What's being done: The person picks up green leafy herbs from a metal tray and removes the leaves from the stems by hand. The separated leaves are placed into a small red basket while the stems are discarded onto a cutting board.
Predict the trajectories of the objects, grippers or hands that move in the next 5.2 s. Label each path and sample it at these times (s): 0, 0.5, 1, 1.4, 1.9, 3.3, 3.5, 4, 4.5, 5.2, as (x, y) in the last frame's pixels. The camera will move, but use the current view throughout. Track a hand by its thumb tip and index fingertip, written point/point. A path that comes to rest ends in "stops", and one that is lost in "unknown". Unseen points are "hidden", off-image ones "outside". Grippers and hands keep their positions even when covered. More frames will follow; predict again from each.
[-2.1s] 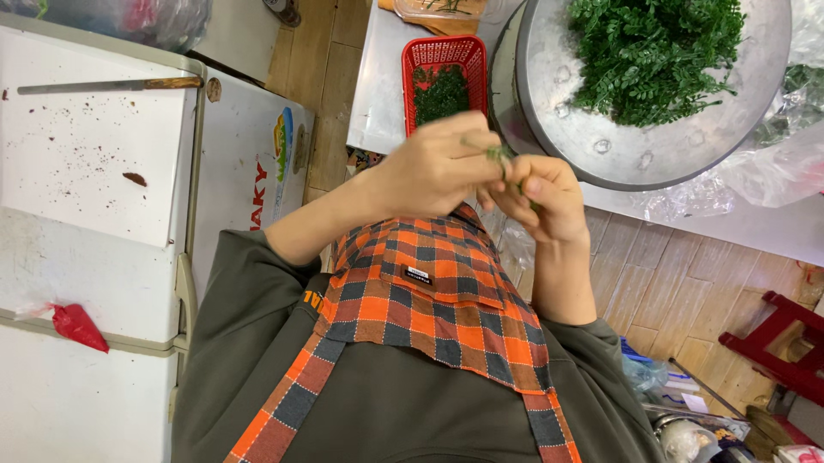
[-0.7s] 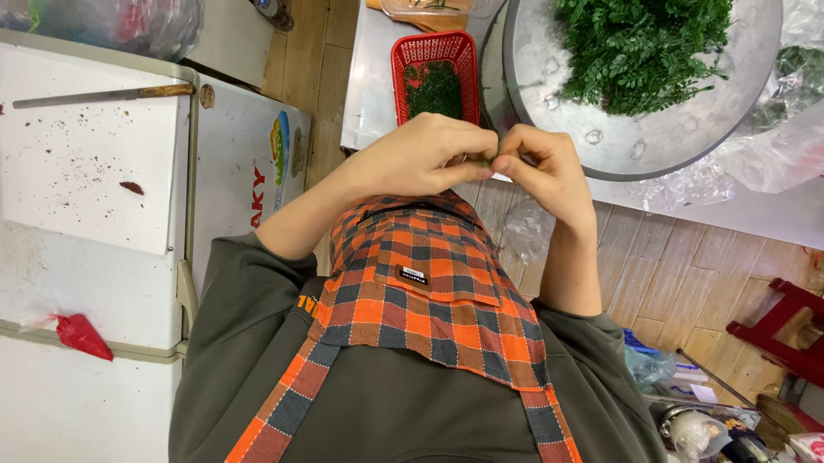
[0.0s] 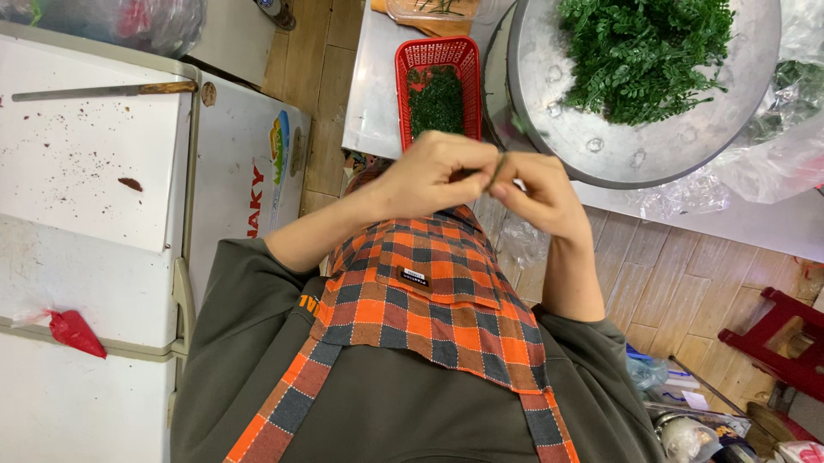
green herb sprig: (498, 165) (513, 99) (471, 117) (461, 201) outside hidden hidden hidden hidden hidden
green herb sprig: hidden hidden hidden hidden hidden (743, 130) (728, 162) (606, 100) (528, 142) (613, 195)
left hand: (483, 177)/(472, 179) (469, 121)/(477, 110) (462, 119)/(467, 122) (436, 191)/(432, 209) (427, 1)/outside (671, 98)/(693, 62) (699, 109)/(721, 63) (619, 113)/(639, 90) (527, 136)/(518, 120) (459, 143)/(449, 168)
right hand: (493, 184)/(500, 188) (513, 136)/(505, 147) (462, 149)/(466, 146) (517, 233)/(522, 233) (456, 129)/(451, 124) (792, 155)/(792, 154) (793, 182)/(793, 186) (598, 148)/(615, 106) (531, 159)/(524, 166) (631, 187)/(607, 214)

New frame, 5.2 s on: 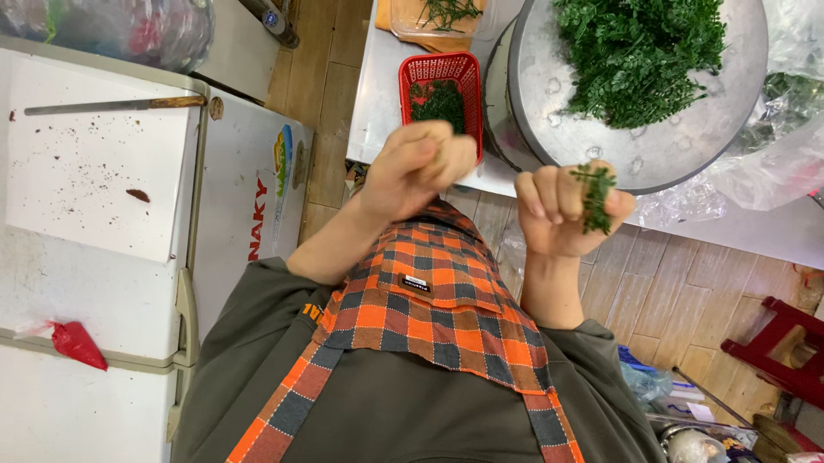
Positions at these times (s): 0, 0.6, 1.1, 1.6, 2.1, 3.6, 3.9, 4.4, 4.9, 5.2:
green herb sprig: (595, 195) (542, 148) (538, 193) (620, 222) (556, 174) (508, 150) (510, 193) (518, 195) (504, 211) (596, 162)
left hand: (445, 145)/(436, 169) (495, 122)/(507, 85) (520, 193)/(498, 191) (437, 142)/(444, 166) (462, 117)/(461, 107) (506, 148)/(513, 129) (497, 191)/(489, 179) (503, 187)/(540, 179) (488, 218)/(484, 208) (461, 152)/(459, 157)
right hand: (612, 188)/(590, 214) (549, 154)/(544, 191) (569, 191)/(557, 221) (642, 206)/(604, 231) (572, 173)/(556, 204) (509, 158)/(504, 160) (531, 204)/(523, 209) (529, 184)/(523, 211) (532, 219)/(530, 235) (602, 177)/(574, 201)

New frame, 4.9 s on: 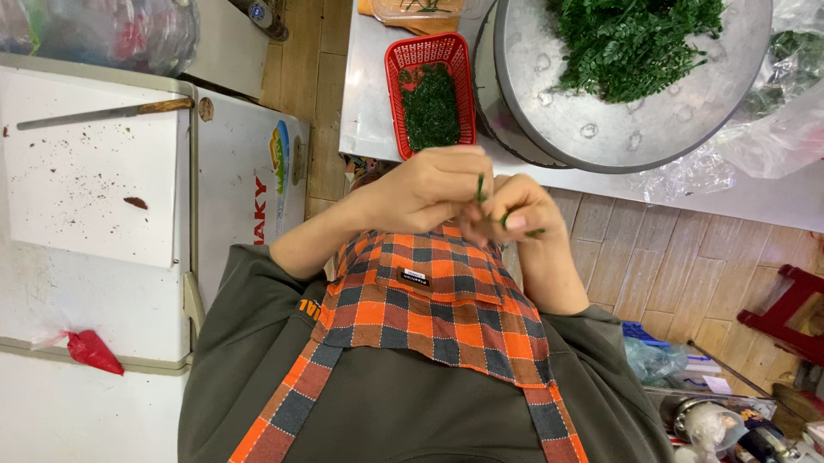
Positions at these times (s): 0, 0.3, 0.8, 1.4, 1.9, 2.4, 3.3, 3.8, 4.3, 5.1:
green herb sprig: (496, 210) (587, 151) (526, 102) (477, 136) (568, 188) (481, 118) (561, 113) (495, 128) (478, 184) (393, 103)
left hand: (478, 220)/(473, 209) (447, 152)/(446, 157) (465, 110)/(461, 87) (486, 160)/(477, 149) (454, 164)/(449, 176) (495, 145)/(478, 137) (446, 95)/(443, 91) (500, 157)/(482, 130) (468, 208)/(450, 206) (379, 138)/(384, 168)
right hand: (526, 215)/(525, 231) (593, 167)/(567, 194) (519, 135)/(522, 130) (482, 160)/(502, 154) (550, 192)/(553, 192) (506, 137)/(509, 129) (568, 116)/(550, 114) (497, 134)/(499, 131) (481, 200)/(488, 202) (438, 133)/(430, 105)

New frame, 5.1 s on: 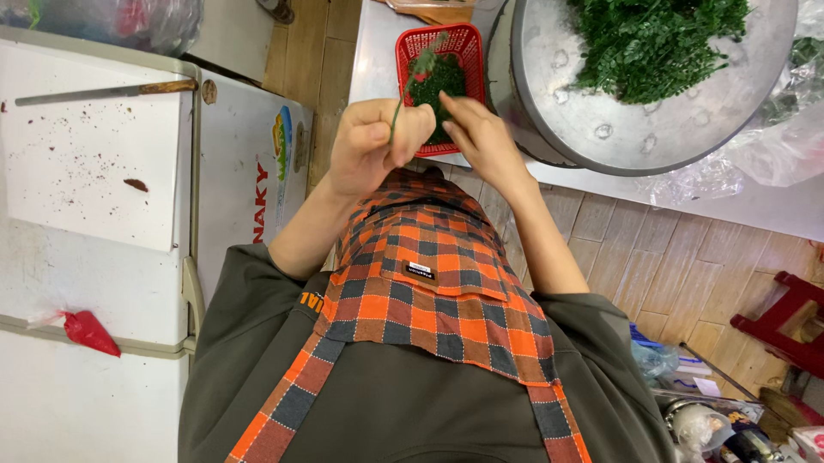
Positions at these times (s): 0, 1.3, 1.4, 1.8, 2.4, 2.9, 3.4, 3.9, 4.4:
green herb sprig: hidden hidden hidden hidden (762, 135) (678, 141) (586, 223) (665, 163) (560, 148)
left hand: (389, 128)/(392, 159) (445, 130)/(461, 103) (448, 128)/(461, 104) (600, 99)/(635, 82) (698, 118)/(741, 75) (674, 146)/(710, 118) (577, 231)/(569, 224) (506, 117)/(509, 120) (553, 160)/(585, 127)

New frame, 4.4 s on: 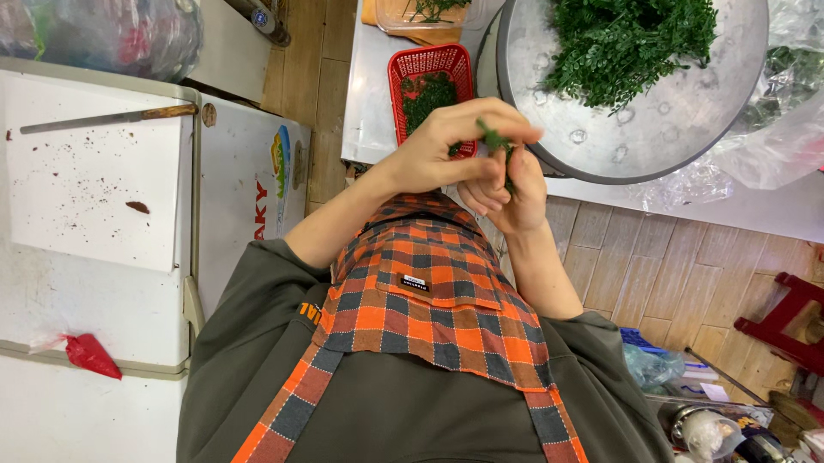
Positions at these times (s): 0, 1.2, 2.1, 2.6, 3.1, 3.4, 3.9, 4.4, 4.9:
green herb sprig: (500, 152) (508, 125) (519, 165) (470, 157) (673, 174) (573, 122) (526, 108) (468, 165) (513, 205)
left hand: (491, 164)/(518, 130) (455, 92)/(462, 78) (485, 162)/(499, 151) (479, 162)/(478, 152) (447, 175)/(447, 181) (440, 117)/(445, 104) (471, 103)/(482, 90) (489, 194)/(475, 183) (500, 204)/(515, 178)
right hand: (531, 145)/(506, 181) (500, 131)/(484, 112) (574, 159)/(552, 191) (499, 158)/(499, 172) (654, 160)/(613, 198) (583, 140)/(540, 155) (506, 146)/(493, 148) (510, 189)/(507, 209) (566, 201)/(555, 227)

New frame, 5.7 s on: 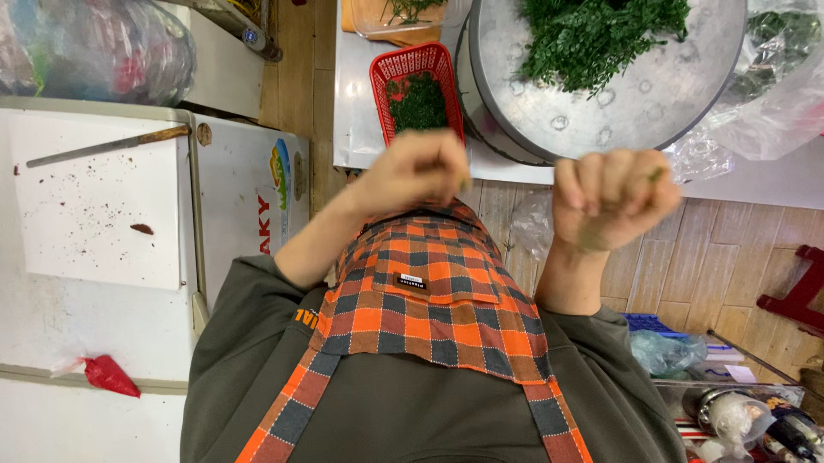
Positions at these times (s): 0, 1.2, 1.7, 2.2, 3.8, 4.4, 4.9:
green herb sprig: (637, 193) (480, 138) (541, 125) (441, 108) hidden hidden hidden
left hand: (457, 183)/(453, 187) (479, 157)/(459, 152) (408, 165)/(403, 183) (435, 106)/(440, 96) outside unknown
right hand: (670, 170)/(629, 205) (489, 146)/(488, 132) (558, 133)/(552, 162) (485, 119)/(472, 125) (432, 134)/(431, 113) (657, 46)/(677, 43) (691, 119)/(702, 108)

